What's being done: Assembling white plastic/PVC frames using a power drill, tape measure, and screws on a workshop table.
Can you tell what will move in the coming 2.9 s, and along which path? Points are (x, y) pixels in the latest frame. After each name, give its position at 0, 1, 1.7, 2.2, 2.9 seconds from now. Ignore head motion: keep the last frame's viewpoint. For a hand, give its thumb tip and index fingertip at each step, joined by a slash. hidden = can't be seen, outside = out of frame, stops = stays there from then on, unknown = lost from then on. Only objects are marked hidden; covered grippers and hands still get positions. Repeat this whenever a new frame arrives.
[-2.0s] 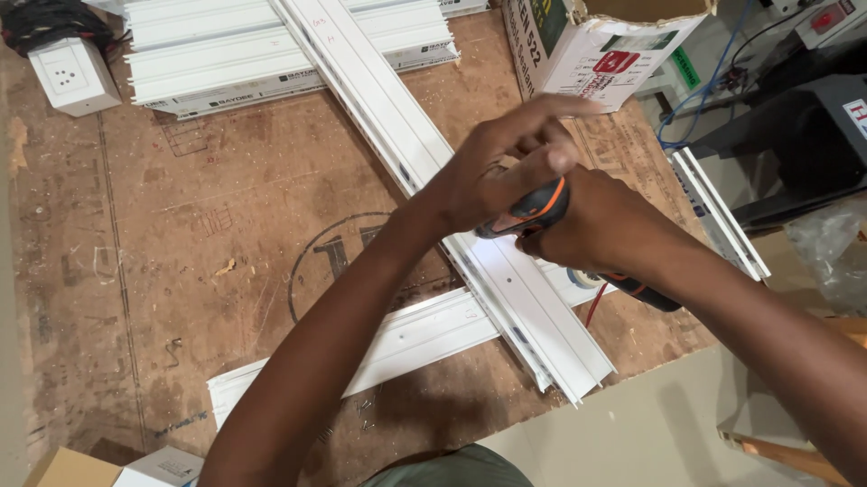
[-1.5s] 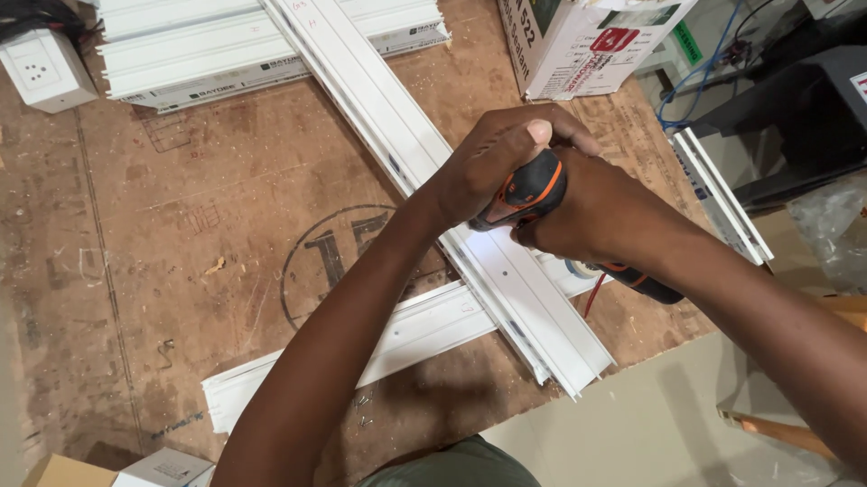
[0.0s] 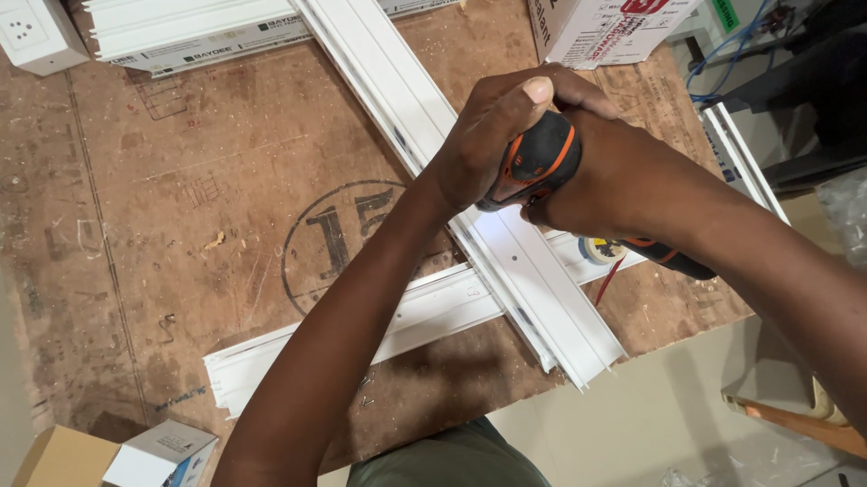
orange and black cordless drill: (558, 176) (559, 175) (559, 180) (555, 192) (750, 195)
left hand: (534, 90)/(598, 114) (533, 95)/(591, 119) (531, 109)/(593, 125) (534, 127)/(588, 138) (448, 229)/(442, 204)
right hand: (525, 222)/(527, 182) (526, 223)/(528, 175) (529, 228)/(529, 178) (531, 235)/(535, 183) (704, 216)/(712, 149)

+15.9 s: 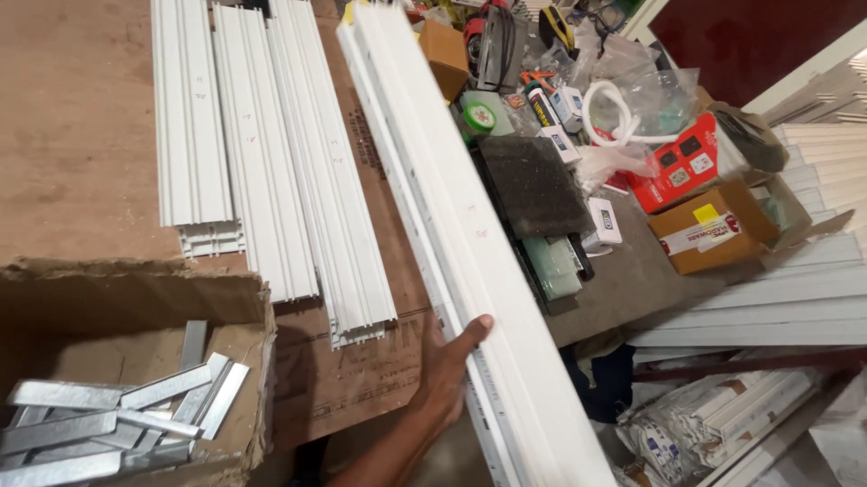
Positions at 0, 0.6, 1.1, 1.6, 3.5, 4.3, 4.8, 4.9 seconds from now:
long white PVC profile: (467, 250) (379, 176) (215, 156) (169, 168) outside stops
left hand: (488, 324)/(452, 301) (391, 254)/(349, 220) (189, 159)/(187, 175) (188, 165)/(178, 204) outside unknown

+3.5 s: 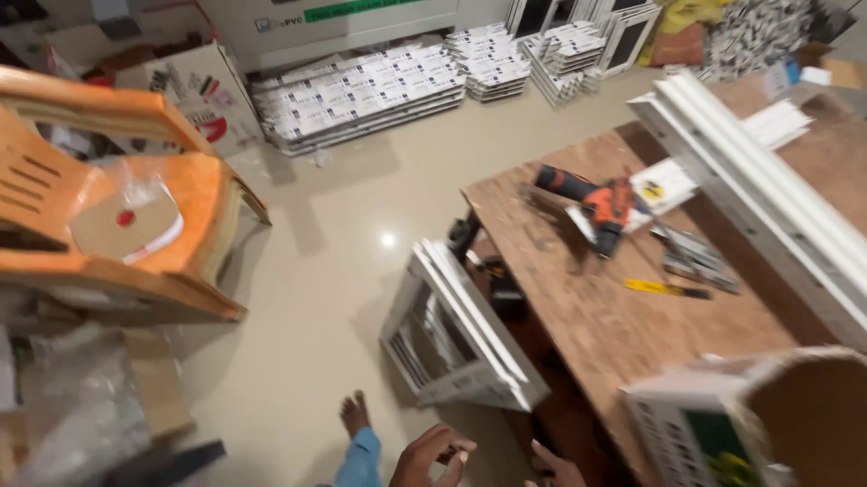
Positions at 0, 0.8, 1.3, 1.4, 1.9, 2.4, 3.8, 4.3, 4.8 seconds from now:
left hand: (462, 451)/(469, 452) (259, 233)/(262, 224) (223, 167)/(223, 161) (228, 155)/(228, 151) (273, 62)/(276, 61) outside unknown

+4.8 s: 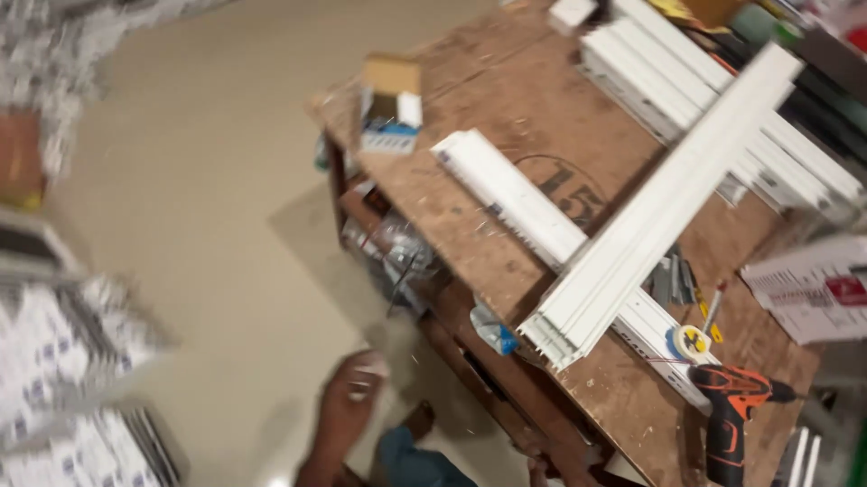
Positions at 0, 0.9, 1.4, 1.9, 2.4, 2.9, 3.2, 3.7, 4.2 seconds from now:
long white PVC profile: (684, 183) (658, 211) (656, 209) (649, 215) (674, 208) (672, 211) (668, 212) (669, 207) (670, 215)
short metal reinforcement strip: hidden hidden hidden hidden hidden hidden (675, 287) (709, 303) (624, 433)
left hand: (380, 375)/(374, 354) (574, 277)/(560, 276) (576, 272)/(573, 251) (586, 276)/(581, 248) (621, 286)/(609, 253) (612, 292)/(596, 260) (607, 295)/(597, 261) (610, 288)/(600, 255) (613, 291)/(601, 255)

